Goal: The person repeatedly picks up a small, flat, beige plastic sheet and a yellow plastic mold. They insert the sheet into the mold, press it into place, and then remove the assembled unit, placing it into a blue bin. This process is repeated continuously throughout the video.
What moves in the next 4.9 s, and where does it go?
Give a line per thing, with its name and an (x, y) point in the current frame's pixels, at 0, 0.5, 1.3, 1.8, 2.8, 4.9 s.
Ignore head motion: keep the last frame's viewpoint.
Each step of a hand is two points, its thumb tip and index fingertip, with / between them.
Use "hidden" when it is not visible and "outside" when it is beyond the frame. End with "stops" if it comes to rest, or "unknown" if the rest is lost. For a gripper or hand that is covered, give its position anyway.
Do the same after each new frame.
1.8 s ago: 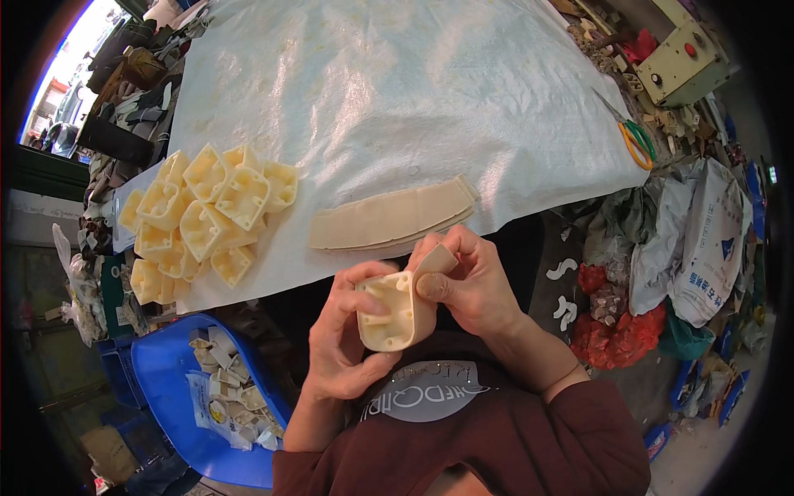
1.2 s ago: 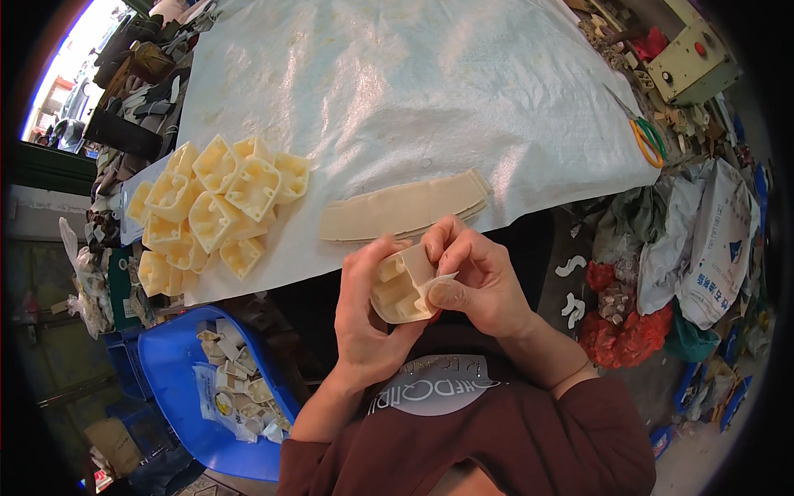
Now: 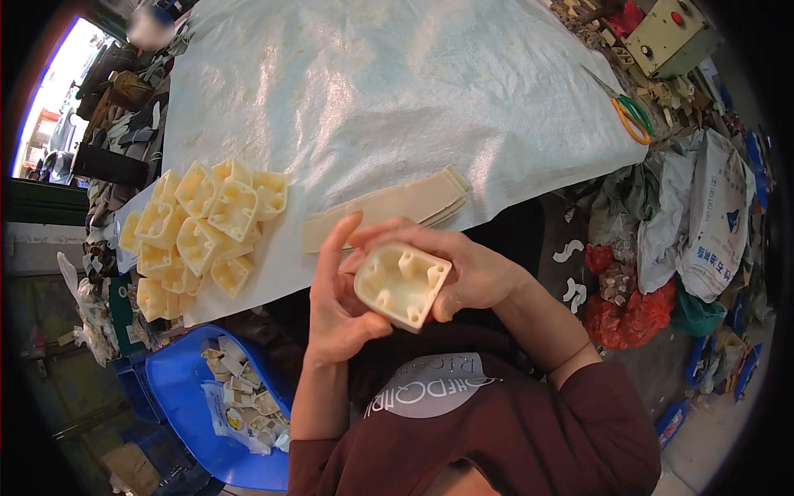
yellow plastic heel mold: (401, 285) (370, 267) (372, 278) (379, 297) (376, 283) (397, 279)
beige plastic strip: (404, 322) (398, 254) (368, 244) (370, 265) (362, 252) (399, 255)
left hand: (401, 339)/(362, 220) (384, 296)/(344, 226) (357, 284)/(360, 224) (354, 276)/(367, 224) (350, 265)/(359, 218) (398, 291)/(399, 235)
right hand: (423, 326)/(365, 240) (390, 278)/(362, 228) (375, 327)/(368, 237) (395, 319)/(366, 255) (401, 284)/(374, 232) (425, 256)/(388, 246)

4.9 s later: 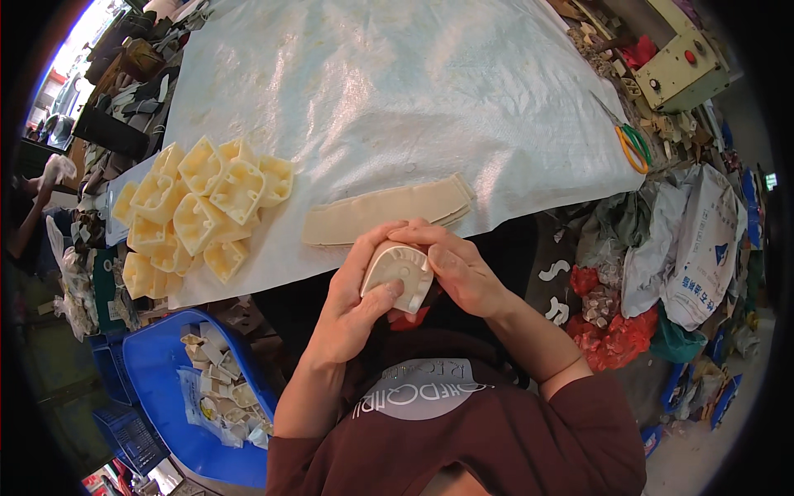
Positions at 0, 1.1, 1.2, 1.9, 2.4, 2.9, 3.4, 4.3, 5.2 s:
yellow plastic heel mold: (398, 278) (203, 360) (197, 370) hidden hidden hidden hidden hidden hidden
beige plastic strip: (402, 254) (206, 362) (200, 372) hidden hidden hidden hidden hidden hidden
yellow plastic heel mold: (238, 190) (238, 190) (238, 190) (238, 190) (238, 190) (238, 190) (238, 190) (226, 177) (241, 173)
beige plastic strip: (388, 208) (388, 208) (388, 208) (384, 209) (391, 206) (389, 185) (563, 157) (570, 162) (574, 162)
left hand: (398, 289)/(401, 235) (222, 358)/(197, 346) (212, 370)/(188, 362) (278, 295)/(262, 275) (324, 278)/(324, 253) (338, 268)/(352, 240) (337, 260)/(345, 230) (241, 197)/(235, 163) (244, 193)/(223, 160)
right hand: (429, 257)/(392, 244) (385, 243)/(386, 229) (383, 244)/(384, 230) (376, 223)/(369, 215) (370, 220)/(368, 218) (394, 169)/(389, 167) (596, 112)/(582, 108) (573, 161)/(575, 155) (589, 167)/(585, 160)

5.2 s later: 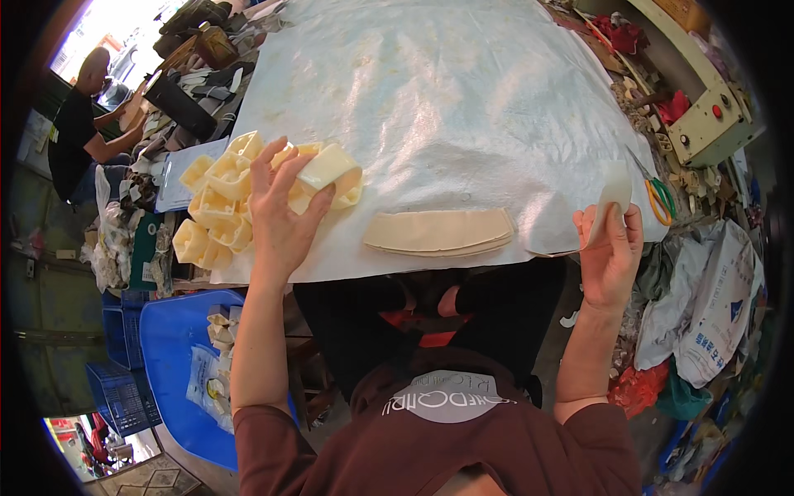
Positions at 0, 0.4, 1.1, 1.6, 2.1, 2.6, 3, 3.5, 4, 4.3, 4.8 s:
yellow plastic heel mold: (325, 171) (296, 163) (393, 270) (408, 301) (414, 303) (404, 293) (412, 296) (415, 312) (428, 308) (425, 302) (418, 294)
beige plastic strip: (605, 211) (588, 213) (495, 295) (454, 310) (455, 306) (452, 290) (453, 292) (472, 279) (485, 267) stops
left hand: (322, 190)/(310, 157) (280, 169)/(283, 144) (391, 286)/(395, 237) (412, 323)/(418, 284) (414, 327)/(423, 290) (428, 316)/(418, 283) (433, 334)/(426, 298) (425, 362)/(420, 329) (448, 347)/(427, 320) (443, 337)/(419, 315) (452, 321)/(406, 265)
right hand: (615, 212)/(613, 206) (604, 217)/(598, 216) (496, 301)/(503, 285) (443, 314)/(454, 308) (440, 312)/(452, 307) (446, 312)/(471, 279) (416, 363)/(413, 289) (473, 279)/(461, 273) (465, 281)/(438, 266) (469, 281)/(454, 266) (457, 290)/(446, 267)

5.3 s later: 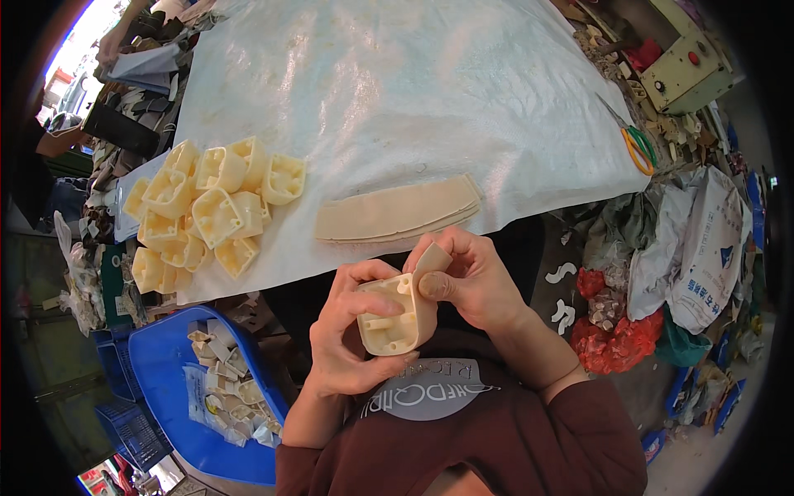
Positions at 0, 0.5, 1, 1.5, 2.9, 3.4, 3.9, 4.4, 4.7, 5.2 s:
yellow plastic heel mold: (395, 315) (380, 285) (392, 293) (410, 311) (390, 268) (385, 284) (393, 295) (369, 279) (368, 271) (391, 262)
beige plastic strip: (431, 265) (416, 274) (410, 276) (415, 310) (389, 232) (380, 250) (390, 260) (374, 245) (392, 297) (401, 267)
left hand: (414, 357)/(398, 304) (421, 304)/(357, 249) (415, 302)/(389, 251) (442, 338)/(414, 288) (338, 288)/(362, 218) (356, 272)/(370, 222) (323, 265)/(375, 218) (347, 255)/(352, 215) (304, 251)/(344, 213) (359, 289)/(355, 218)
right hand: (426, 284)/(431, 273) (417, 275)/(426, 267) (418, 308)/(424, 275) (433, 313)/(387, 241) (391, 328)/(386, 227) (387, 332)/(378, 247) (402, 257)/(377, 250) (395, 283)/(367, 237) (398, 306)/(376, 225) (400, 290)/(383, 227)

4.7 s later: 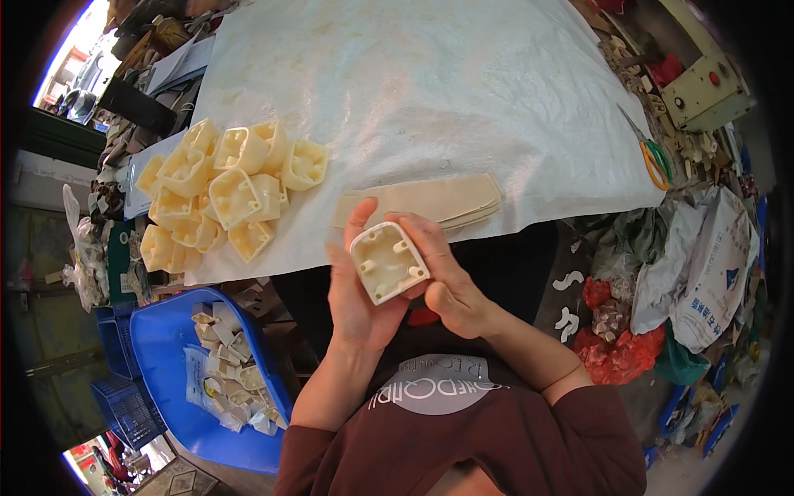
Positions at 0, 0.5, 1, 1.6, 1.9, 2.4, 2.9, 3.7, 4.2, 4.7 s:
yellow plastic heel mold: (390, 262) (415, 254) (416, 255) (419, 283) (431, 308) (424, 276) (366, 261) hidden hidden hidden
beige plastic strip: (412, 289) (424, 260) (417, 231) (424, 258) (451, 311) (426, 254) (363, 240) hidden hidden hidden
left hand: (326, 236)/(368, 202) (384, 278)/(380, 208) (405, 270)/(399, 215) (424, 295)/(422, 230) (430, 306)/(444, 262) (425, 279)/(428, 239) (368, 274)/(347, 228) (209, 332)/(185, 322) (373, 243)/(370, 228) (387, 225)/(380, 218)
right hand: (419, 298)/(401, 216) (420, 283)/(411, 218) (425, 274)/(420, 212) (449, 257)/(422, 232) (429, 278)/(420, 278) (447, 262)/(422, 241) (422, 271)/(419, 225) (398, 215)/(396, 207) (395, 207)/(399, 205) (399, 205)/(401, 202)

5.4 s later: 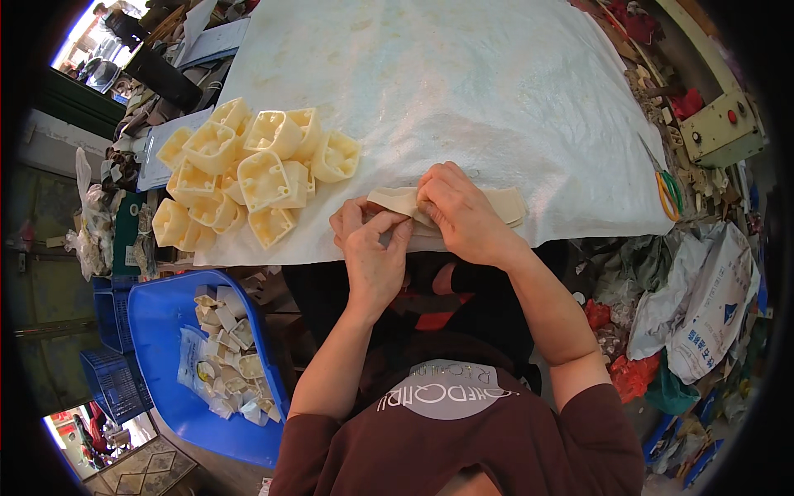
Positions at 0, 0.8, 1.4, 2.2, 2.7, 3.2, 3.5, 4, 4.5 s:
yellow plastic heel mold: (336, 156) (336, 156) (336, 156) (336, 156) (336, 156) (351, 150) (411, 244) (412, 275) (420, 277)
beige plastic strip: (442, 202) (442, 200) (612, 169) (439, 255) (551, 237) (524, 254) (486, 284) (462, 296) (459, 293)
left hand: (408, 227)/(404, 217) (416, 250)/(421, 236) (409, 240)/(418, 209) (390, 238)/(413, 219) (342, 184)/(372, 155) (356, 170)/(352, 127) (402, 267)/(396, 188) (410, 297)/(425, 262) (421, 301)/(431, 266)
right hand: (426, 207)/(432, 205) (427, 194)/(431, 195) (642, 151)/(631, 140) (461, 276)/(458, 266) (566, 262)/(564, 252) (534, 264)/(536, 244) (489, 276)/(495, 255) (453, 299)/(465, 289) (448, 302)/(460, 292)

